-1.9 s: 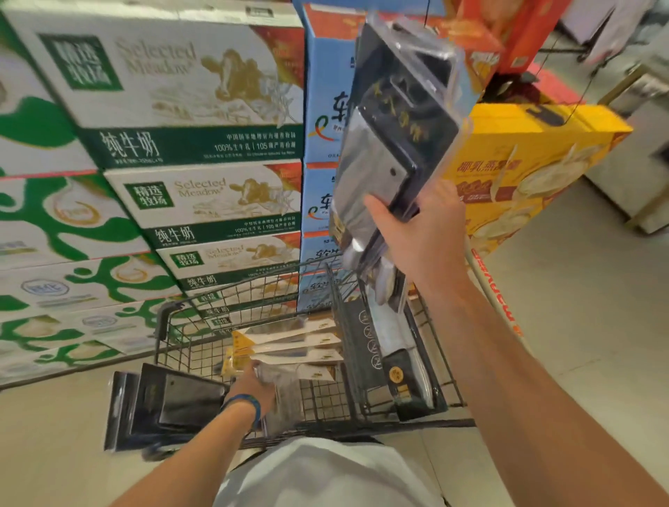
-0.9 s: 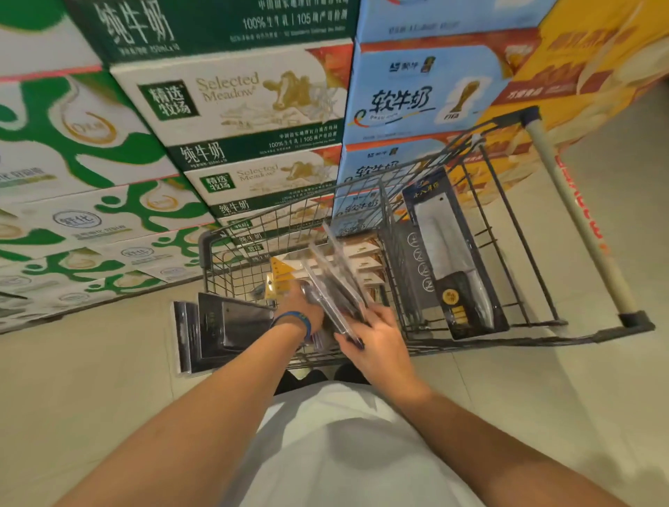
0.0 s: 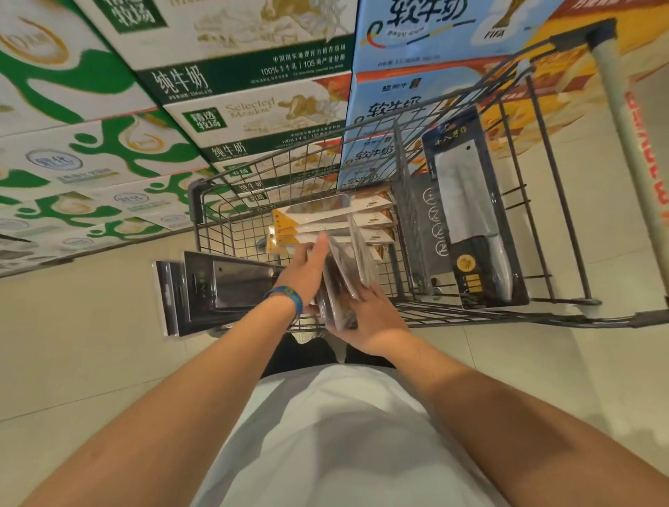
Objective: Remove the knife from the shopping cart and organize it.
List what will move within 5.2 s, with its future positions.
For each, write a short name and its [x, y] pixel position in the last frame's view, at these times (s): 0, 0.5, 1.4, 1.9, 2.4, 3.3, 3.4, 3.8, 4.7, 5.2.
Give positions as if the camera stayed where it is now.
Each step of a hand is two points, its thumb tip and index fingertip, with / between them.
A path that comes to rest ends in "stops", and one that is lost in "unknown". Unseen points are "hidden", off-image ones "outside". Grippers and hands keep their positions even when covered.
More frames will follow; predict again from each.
bunch of black cleaver packs: [347, 277] [365, 275] [375, 279] [380, 280] [368, 286] [369, 288] [367, 292] [358, 288] [338, 278] [335, 264]
blue-topped cleaver pack: [473, 209] [473, 209] [473, 209] [466, 206] [459, 213] outside [419, 20] [344, 265] [351, 282] [347, 285]
yellow-and-black cleaver pack: hidden hidden hidden hidden hidden hidden hidden hidden [354, 191] [362, 215]
left hand: [327, 233]/[320, 244] [352, 277]/[328, 245] [364, 276]/[346, 253] [368, 281]/[327, 247] [338, 288]/[310, 255] [337, 284]/[302, 247] [338, 283]/[303, 249] [335, 277]/[304, 242] [351, 271]/[322, 239] [349, 267]/[318, 236]
right hand: [326, 323]/[335, 290] [363, 278]/[365, 281] [370, 223]/[362, 218] [457, 222]/[484, 191] [453, 201]/[463, 211] outside/[527, 42] [402, 70]/[431, 117] [351, 287]/[352, 261] [336, 206]/[368, 191] [357, 234]/[360, 215]

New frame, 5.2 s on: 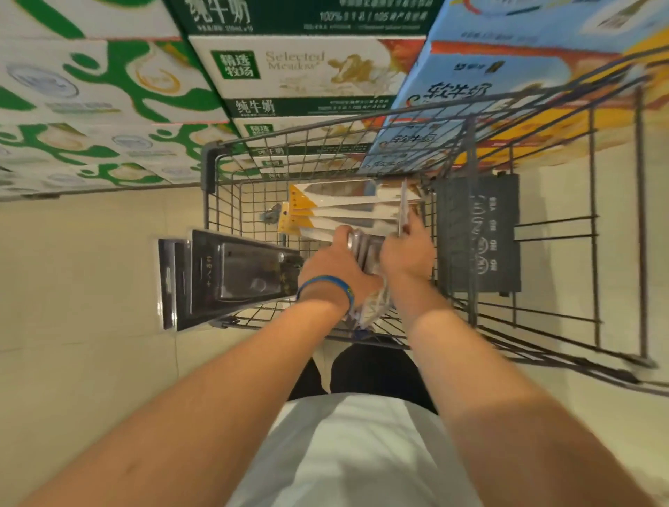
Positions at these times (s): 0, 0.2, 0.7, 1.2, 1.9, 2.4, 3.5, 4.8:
bunch of black cleaver packs: [366, 267] [365, 265] [397, 272] [385, 282] [410, 281] [526, 292] [495, 302] [497, 275]
yellow-and-black cleaver pack: [403, 214] [404, 272] [452, 296] [457, 312] [474, 299] [464, 288] [433, 288] [416, 284]
chef's knife in white-and-yellow pack: hidden hidden hidden hidden [372, 241] [372, 241] [372, 241] [350, 243]
cart's folding child seat: [479, 233] [479, 233] [479, 233] [490, 238] [492, 217] stops
left hand: [382, 274]/[350, 231] [378, 270]/[342, 221] [416, 279]/[366, 243] [393, 290]/[358, 250] [442, 282]/[394, 243] [497, 290]/[473, 271] [437, 275]/[427, 262] [334, 241]/[324, 245]
right hand: [394, 235]/[399, 214] [378, 288]/[385, 261] [392, 297]/[399, 276] [512, 256]/[507, 236] [456, 233]/[442, 246] [471, 250]/[479, 252] [417, 242]/[421, 250] [383, 259]/[402, 254]

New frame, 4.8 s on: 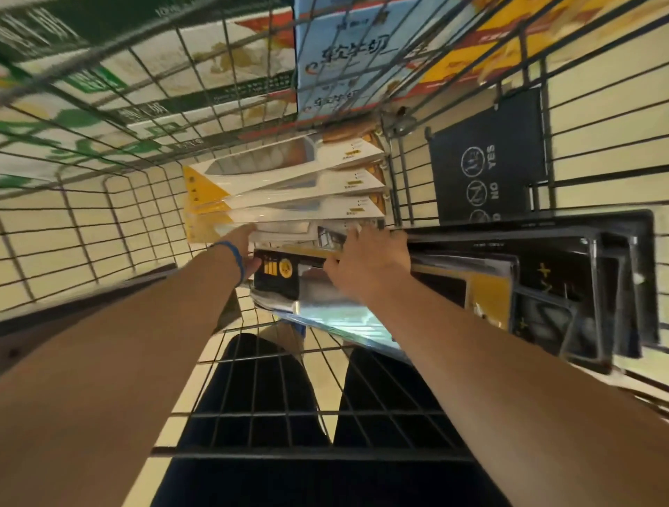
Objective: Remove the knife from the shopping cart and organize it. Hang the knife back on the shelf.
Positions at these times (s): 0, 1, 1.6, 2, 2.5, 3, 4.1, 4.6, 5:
bunch of black cleaver packs: [502, 256] [496, 261] [501, 261] [384, 249] [384, 249] [384, 249] [384, 249] hidden hidden
chef's knife in white-and-yellow pack: [287, 232] [289, 212] [287, 189] [278, 210] [269, 197] [254, 228] hidden hidden hidden
chef's knife in white-and-yellow pack: [287, 212] [286, 195] [286, 171] [283, 186] [277, 178] [238, 174] hidden hidden hidden
stack of white-and-yellow knife packs: [284, 172] [283, 164] [285, 144] [298, 146] [298, 146] [298, 146] [298, 146] [298, 146] hidden
left hand: [263, 234]/[254, 241] [282, 183]/[279, 214] [299, 161]/[302, 181] [305, 197]/[307, 191] [290, 173]/[302, 182] [260, 179]/[284, 203] unknown
right hand: [330, 256]/[359, 239] [316, 275]/[362, 238] [309, 253]/[359, 236] [343, 196]/[344, 167] [345, 172]/[332, 152] [267, 194]/[325, 159] unknown

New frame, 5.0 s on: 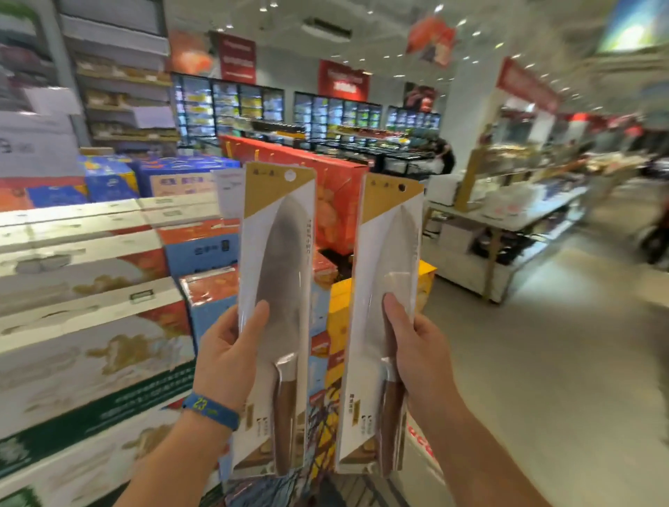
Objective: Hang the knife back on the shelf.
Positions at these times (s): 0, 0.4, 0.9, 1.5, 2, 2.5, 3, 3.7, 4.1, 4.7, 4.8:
chef's knife in white-and-yellow pack: [274, 319] [372, 367] outside hidden hidden hidden hidden hidden hidden hidden hidden
chef's knife in white-and-yellow pack: [379, 324] [505, 400] hidden hidden hidden hidden hidden hidden hidden hidden hidden
left hand: [263, 305]/[274, 308] [360, 343]/[367, 353] outside unknown
right hand: [385, 301]/[371, 313] [519, 362]/[488, 386] unknown

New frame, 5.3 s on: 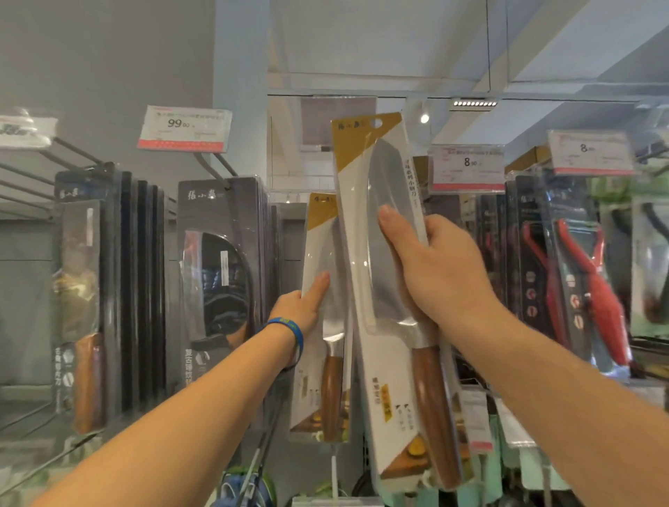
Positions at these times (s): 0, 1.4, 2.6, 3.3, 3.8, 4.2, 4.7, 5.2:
chef's knife in white-and-yellow pack: [397, 303] [344, 340] [337, 335] [341, 333] [338, 327] [339, 308] [337, 299] [328, 312]
price tag marked 49: [337, 120] [338, 139] [339, 138] [338, 136] [340, 142] [337, 145] [345, 140] [346, 131]
left hand: [326, 275]/[321, 308] [322, 137]/[317, 145] [326, 134]/[317, 145] [330, 133]/[318, 146] [329, 138]/[322, 150] [331, 138]/[322, 148] [340, 135]/[317, 147] [324, 125]/[319, 130]
right hand: [388, 209]/[391, 240] [342, 270]/[360, 307] [345, 251]/[349, 292] [352, 248]/[354, 288] [348, 246]/[349, 290] [353, 242]/[359, 262] [353, 237]/[353, 266] [338, 240]/[348, 274]

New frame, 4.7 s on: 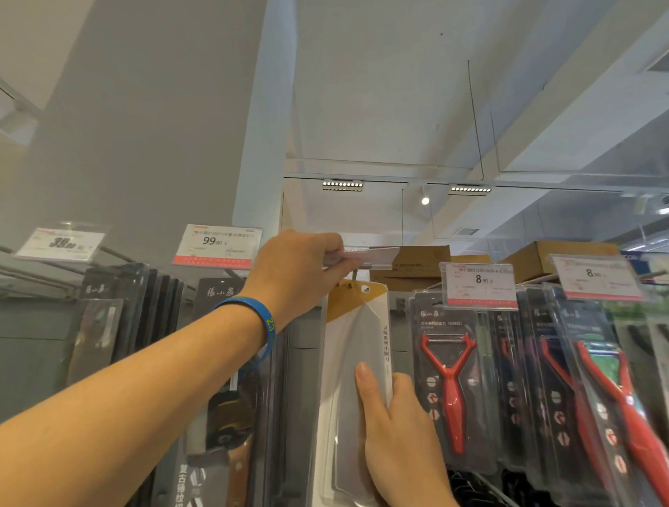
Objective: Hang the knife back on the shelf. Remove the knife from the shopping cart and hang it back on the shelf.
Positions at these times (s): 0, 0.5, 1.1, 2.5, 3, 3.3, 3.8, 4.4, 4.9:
chef's knife in white-and-yellow pack: [353, 423] [343, 437] [346, 442] [357, 429] [345, 435] [345, 435] hidden hidden hidden
price tag marked 49: [363, 258] [363, 251] [367, 253] [359, 282] [359, 294] hidden hidden hidden hidden
left hand: [358, 254]/[335, 261] [344, 245]/[339, 246] [346, 243]/[342, 244] [342, 295]/[346, 271] outside unknown
right hand: [371, 358]/[368, 381] [355, 358]/[364, 389] [361, 363]/[371, 402] [363, 375]/[387, 385] outside unknown

